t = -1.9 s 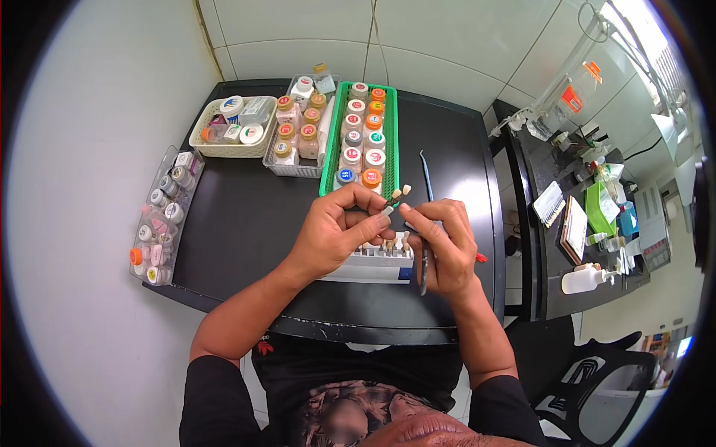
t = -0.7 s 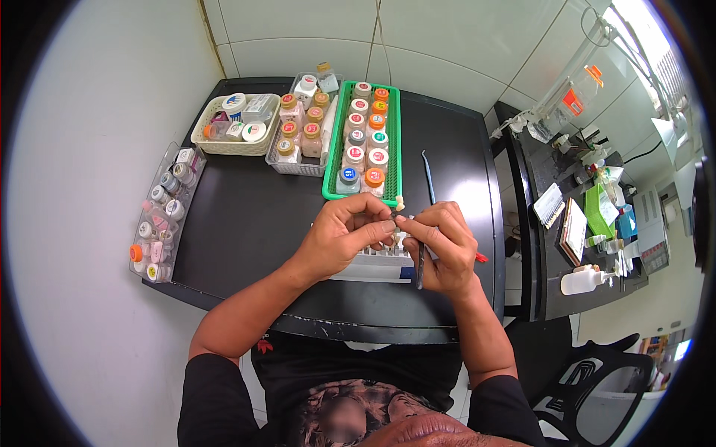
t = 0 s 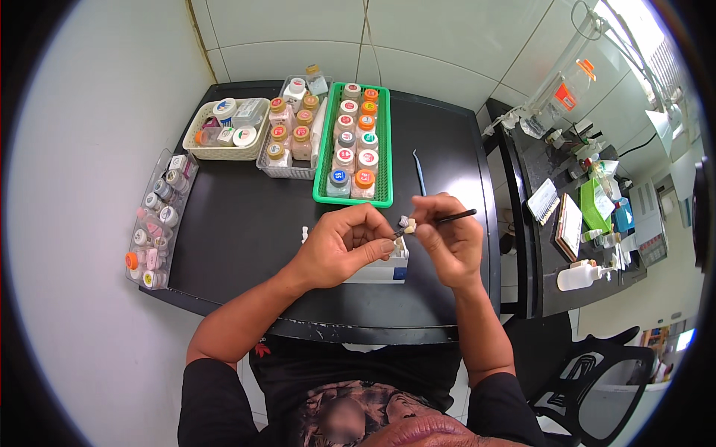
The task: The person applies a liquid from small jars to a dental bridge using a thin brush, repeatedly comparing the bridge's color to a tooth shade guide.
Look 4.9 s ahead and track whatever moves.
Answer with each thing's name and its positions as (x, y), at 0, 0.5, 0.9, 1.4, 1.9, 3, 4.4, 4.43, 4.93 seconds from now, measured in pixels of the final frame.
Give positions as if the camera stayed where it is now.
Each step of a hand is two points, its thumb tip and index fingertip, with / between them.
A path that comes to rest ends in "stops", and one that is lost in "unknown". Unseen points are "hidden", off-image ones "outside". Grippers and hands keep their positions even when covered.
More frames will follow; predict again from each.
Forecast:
thin black-handled brush: (441, 220) (429, 228) (431, 226) (484, 219) (460, 246) (458, 250) (474, 237) (472, 241) (464, 251)
pair of tooth shade tabs: (404, 228) (403, 233) (396, 223) (392, 211) (392, 213) (393, 215) stops
left hand: (391, 244)/(387, 236) (388, 243)/(386, 236) (384, 233)/(378, 229) (380, 222)/(385, 214) (382, 225)/(384, 220) (383, 227)/(383, 222) (384, 225)/(384, 222) stops
right hand: (417, 222)/(414, 204) (401, 237)/(403, 224) (397, 232)/(402, 210) (459, 204)/(451, 199) (421, 230)/(434, 225) (421, 227)/(433, 227) (444, 214)/(450, 217) (443, 215)/(448, 218) (428, 224)/(437, 227)

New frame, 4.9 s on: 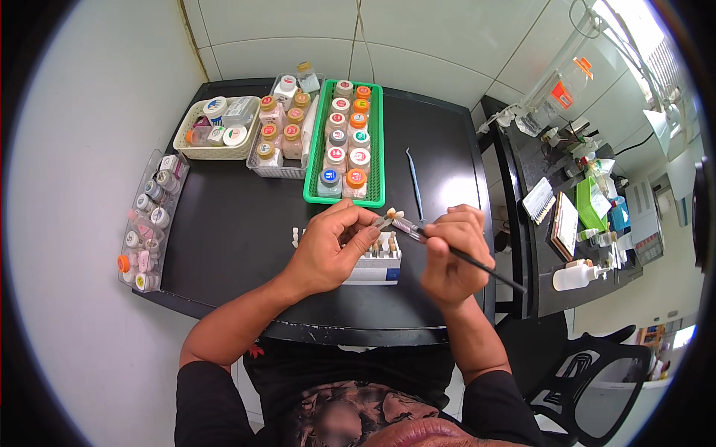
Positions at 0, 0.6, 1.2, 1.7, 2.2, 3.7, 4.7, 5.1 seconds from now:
thin black-handled brush: (459, 253) (472, 238) (467, 236) (472, 239) (471, 241) (470, 230) (424, 263) (426, 263)
right hand: (422, 225)/(430, 228) (439, 214)/(443, 218) (437, 216)/(440, 223) (444, 212)/(446, 219) (434, 219)/(440, 222) (439, 210)/(443, 214) (382, 237)/(400, 222) (380, 235)/(396, 220)

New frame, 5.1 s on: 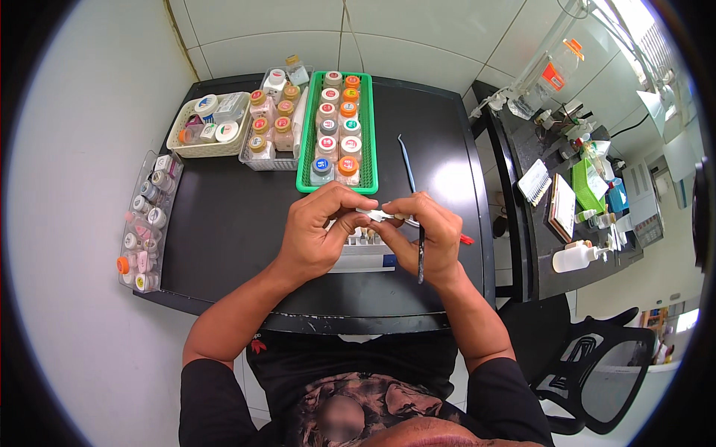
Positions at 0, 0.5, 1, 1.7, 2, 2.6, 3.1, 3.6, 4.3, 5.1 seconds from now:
thin black-handled brush: (422, 248) (421, 257) (429, 246) (435, 215) (433, 207) (400, 220) (385, 217) (384, 224) (372, 237) (404, 214)
pair of tooth shade tabs: (380, 216) (376, 213) (386, 214) (376, 205) (377, 210) (370, 223) (362, 221) (359, 223) hidden hidden
left hand: (362, 214)/(372, 203) (364, 213)/(367, 201) (365, 215)/(370, 203) (354, 213)/(353, 201) (354, 239)/(348, 206) (301, 264)/(292, 209) (305, 263)/(302, 216) stops
right hand: (374, 222)/(389, 206) (376, 219)/(390, 211) (381, 217)/(396, 209) (390, 207)/(389, 193) (390, 203)/(394, 191) (376, 213)/(377, 206) (368, 212)/(363, 201) (369, 231)/(364, 204) (369, 256)/(360, 208) (391, 210)/(385, 197)

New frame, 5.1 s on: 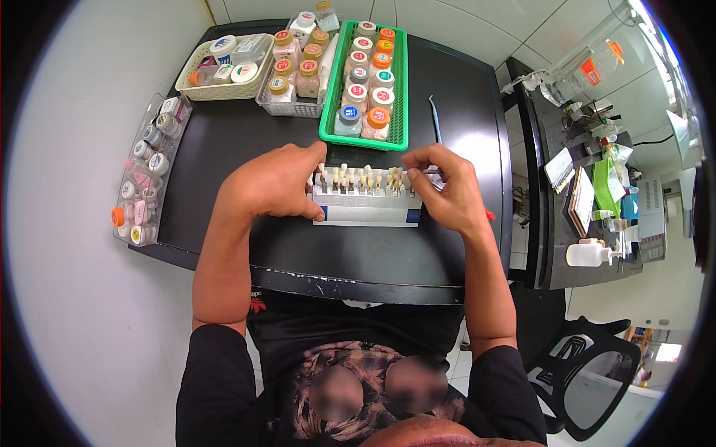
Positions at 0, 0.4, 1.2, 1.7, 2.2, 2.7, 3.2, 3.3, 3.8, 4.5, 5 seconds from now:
thin black-handled brush: (432, 178) (428, 178) (421, 170) (420, 171) (422, 172) (420, 173) (425, 176) (429, 177) (429, 181) (432, 182) (407, 170)
right hand: (419, 171)/(413, 156) (406, 176)/(399, 161) (401, 168)/(404, 170) (406, 172)/(409, 169) (407, 172)/(407, 170) (405, 177)/(410, 177) (412, 176)/(400, 159) (414, 181)/(399, 162) (409, 182)/(403, 168) (411, 181)/(406, 163) (400, 183)/(399, 168)

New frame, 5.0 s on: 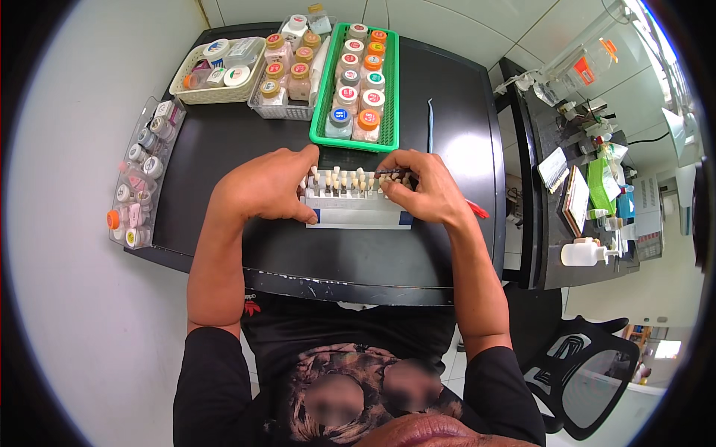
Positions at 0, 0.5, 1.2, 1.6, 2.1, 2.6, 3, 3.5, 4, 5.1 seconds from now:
thin black-handled brush: (397, 172) (399, 172) (397, 172) (398, 169) (452, 164) (445, 182) (448, 181) (446, 185) (441, 181) (436, 181)
pair of tooth shade tabs: hidden (387, 184) (386, 183) (386, 172) (411, 162) (398, 175) (403, 173) (402, 174) (396, 172) (400, 160)
left hand: (310, 218)/(306, 171) (311, 219)/(306, 172) (312, 219)/(306, 173) (311, 217)/(307, 171) (336, 178)/(317, 137) (384, 185)/(393, 164) (386, 184)/(392, 161) (388, 191)/(386, 176) (387, 184)/(390, 172) (380, 170)/(377, 160)
right hand: (390, 184)/(389, 170) (393, 191)/(385, 171) (386, 187)/(389, 175) (385, 173)/(391, 164) (413, 158)/(418, 156) (394, 179)/(403, 169) (399, 173)/(408, 167) (401, 175)/(407, 172) (396, 174)/(404, 174) (407, 165)/(408, 166)

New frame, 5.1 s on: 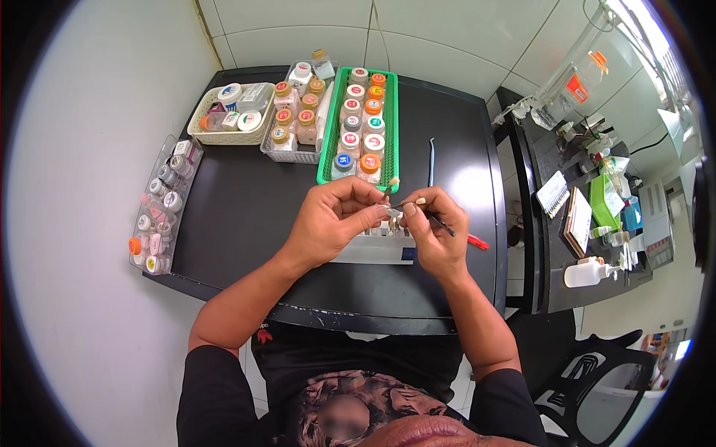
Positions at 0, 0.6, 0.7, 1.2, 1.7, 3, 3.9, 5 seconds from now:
thin black-handled brush: (434, 218) (446, 215) (468, 193) (460, 230) (452, 230) (476, 215) (450, 233) (469, 221)
pair of tooth shade tabs: (399, 200) (394, 196) (389, 190) (387, 188) (387, 190) (386, 195) (392, 202) (391, 204)
left hand: (381, 210)/(379, 201) (384, 213)/(390, 201) (380, 208)/(386, 199) (380, 206)/(387, 195) (379, 210)/(387, 200) (374, 212)/(381, 205) (380, 218)/(386, 209) (382, 226)/(393, 216)
right hand: (407, 204)/(407, 205) (421, 197)/(421, 193) (445, 188)/(444, 179) (434, 226)/(433, 211) (419, 215)/(427, 211) (442, 200)/(440, 198) (413, 217)/(418, 209) (437, 207)/(438, 203)

